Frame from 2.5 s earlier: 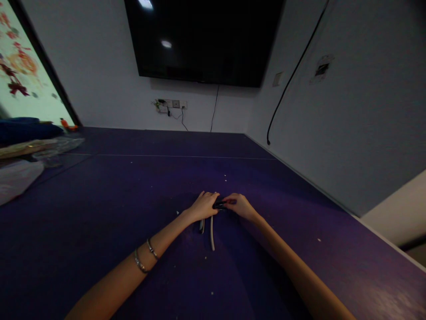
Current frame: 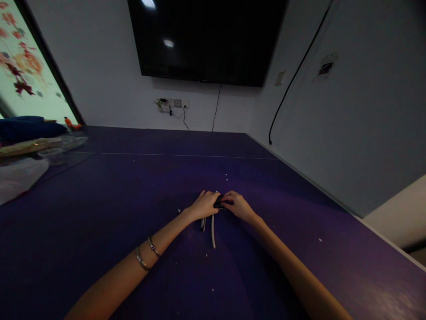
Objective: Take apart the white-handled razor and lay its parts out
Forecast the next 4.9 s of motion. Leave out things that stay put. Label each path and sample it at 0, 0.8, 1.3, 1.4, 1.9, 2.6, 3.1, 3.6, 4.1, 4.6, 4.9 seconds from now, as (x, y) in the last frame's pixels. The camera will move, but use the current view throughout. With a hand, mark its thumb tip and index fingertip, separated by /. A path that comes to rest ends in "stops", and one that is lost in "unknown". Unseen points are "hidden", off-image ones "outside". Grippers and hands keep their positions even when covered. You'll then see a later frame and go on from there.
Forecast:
white-handled razor: (203, 222) (203, 222) (203, 212) (203, 212) (206, 197) (244, 199) (282, 210) (283, 210) (312, 235) stops
long curved white handle: (213, 228) (213, 228) (213, 228) (213, 228) (213, 228) (213, 228) (213, 228) (213, 228) (231, 231) (270, 217) (308, 213)
left hand: (219, 209)/(222, 196) (207, 198)/(205, 196) (208, 218)/(201, 220) (206, 218)/(201, 220) (208, 205)/(203, 208) (214, 216)/(207, 220) (216, 218)/(209, 220) (214, 219)/(210, 221) (227, 219)/(223, 217) (231, 215)/(228, 212) (217, 208)/(217, 195)
right hand: (223, 203)/(219, 202) (238, 188)/(233, 186) (243, 185)/(238, 184) (243, 186)/(238, 185) (219, 194)/(219, 190) (241, 192)/(239, 191) (278, 205)/(276, 202) (279, 204)/(277, 204) (232, 202)/(231, 197) (257, 192)/(255, 192) (292, 199)/(291, 201)

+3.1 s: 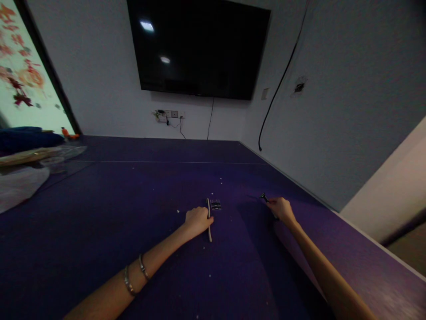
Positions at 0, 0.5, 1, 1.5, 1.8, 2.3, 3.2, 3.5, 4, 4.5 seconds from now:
long curved white handle: (209, 220) (209, 220) (223, 215) (253, 205) (290, 207) (282, 212) stops
clear pack of razor cartridges: (216, 205) (216, 205) (216, 205) (216, 205) (216, 205) (216, 205) (237, 212) (238, 215) (265, 206) hidden
left hand: (213, 217)/(206, 220) (211, 219)/(207, 221) (222, 216)/(218, 216) (225, 213)/(223, 210) (213, 209)/(213, 197) (214, 210)/(216, 198) (235, 220)/(236, 201) (235, 223)/(239, 205) (227, 221)/(229, 203) (206, 216)/(208, 205)
right hand: (268, 205)/(267, 202) (269, 204)/(267, 204) (226, 201)/(226, 197) (248, 191)/(246, 192) (279, 198)/(279, 200) (274, 203)/(275, 205) (247, 227)/(238, 198) (242, 226)/(235, 209) (270, 213)/(261, 199) unknown

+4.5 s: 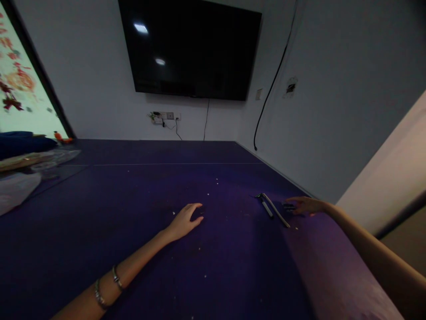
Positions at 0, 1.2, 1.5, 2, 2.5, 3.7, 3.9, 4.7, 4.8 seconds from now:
left hand: (202, 217)/(203, 206) (191, 217)/(195, 210) (181, 211)/(187, 204) (166, 206)/(171, 198) (170, 208)/(171, 200) stops

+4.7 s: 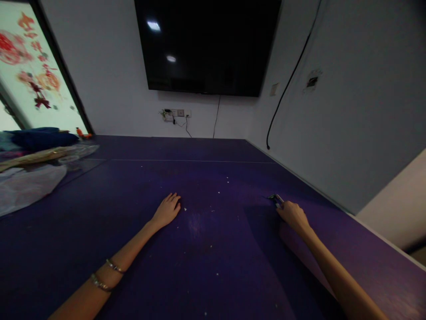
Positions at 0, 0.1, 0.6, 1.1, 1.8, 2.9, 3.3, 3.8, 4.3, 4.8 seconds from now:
white-handled razor: (278, 205) (279, 206) (251, 195) (219, 199) (201, 207) stops
long curved white handle: (282, 200) (282, 200) (282, 200) (282, 200) (282, 200) (291, 211) (291, 212) (277, 209) (221, 210) (214, 210)
left hand: (180, 204)/(180, 197) (180, 204)/(180, 197) (208, 199)/(211, 202) (221, 195)/(220, 204) (202, 203)/(199, 206) (204, 208)/(198, 213) (204, 207)/(200, 212) stops
right hand: (278, 209)/(281, 211) (278, 209)/(281, 212) (253, 199)/(252, 201) (222, 205)/(223, 203) (241, 214)/(239, 214) (284, 209)/(289, 211) (287, 212)/(291, 214) (274, 210)/(276, 214) (220, 209)/(223, 211) (212, 209)/(216, 208)

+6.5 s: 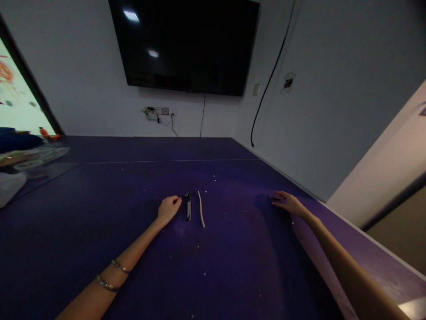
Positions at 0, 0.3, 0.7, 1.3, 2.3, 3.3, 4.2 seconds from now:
clear pack of razor cartridges: (276, 199) (250, 194) (213, 198) (210, 201) stops
left hand: (181, 198)/(180, 207) (181, 199)/(181, 208) (181, 200)/(181, 208) (182, 200)/(181, 208) (174, 195)/(174, 200) (163, 199)/(163, 192) (175, 198)/(176, 199)
right hand: (273, 202)/(272, 194) (246, 198)/(246, 188) (210, 207)/(209, 193) (207, 209)/(206, 196) (220, 197)/(218, 191) (232, 200)/(229, 193) (232, 200)/(230, 194)

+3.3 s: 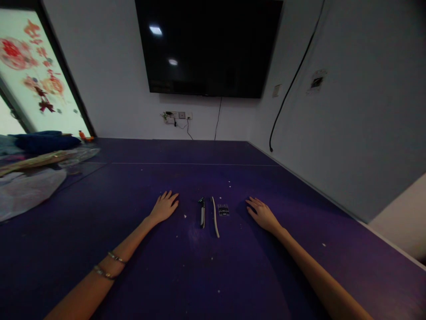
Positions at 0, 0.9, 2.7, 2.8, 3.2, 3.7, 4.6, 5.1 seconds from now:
white-handled razor: (202, 213) (202, 213) (184, 204) (184, 204) (186, 199) (200, 197) (206, 204) (208, 207)
long curved white handle: (215, 217) (215, 217) (215, 217) (215, 217) (215, 217) (215, 217) (215, 217) (223, 197)
left hand: (178, 201)/(178, 194) (189, 201)/(190, 203) (191, 189)/(189, 199) (191, 189)/(188, 199) (189, 187)/(191, 193) (204, 190)/(205, 192) (213, 203)/(208, 201) (215, 207)/(211, 204)
right hand: (248, 208)/(245, 201) (249, 208)/(246, 201) (248, 208)/(246, 202) (248, 208)/(246, 201) (249, 208)/(246, 202) (249, 208)/(245, 202) (213, 216)/(220, 224) (225, 204)/(226, 212)

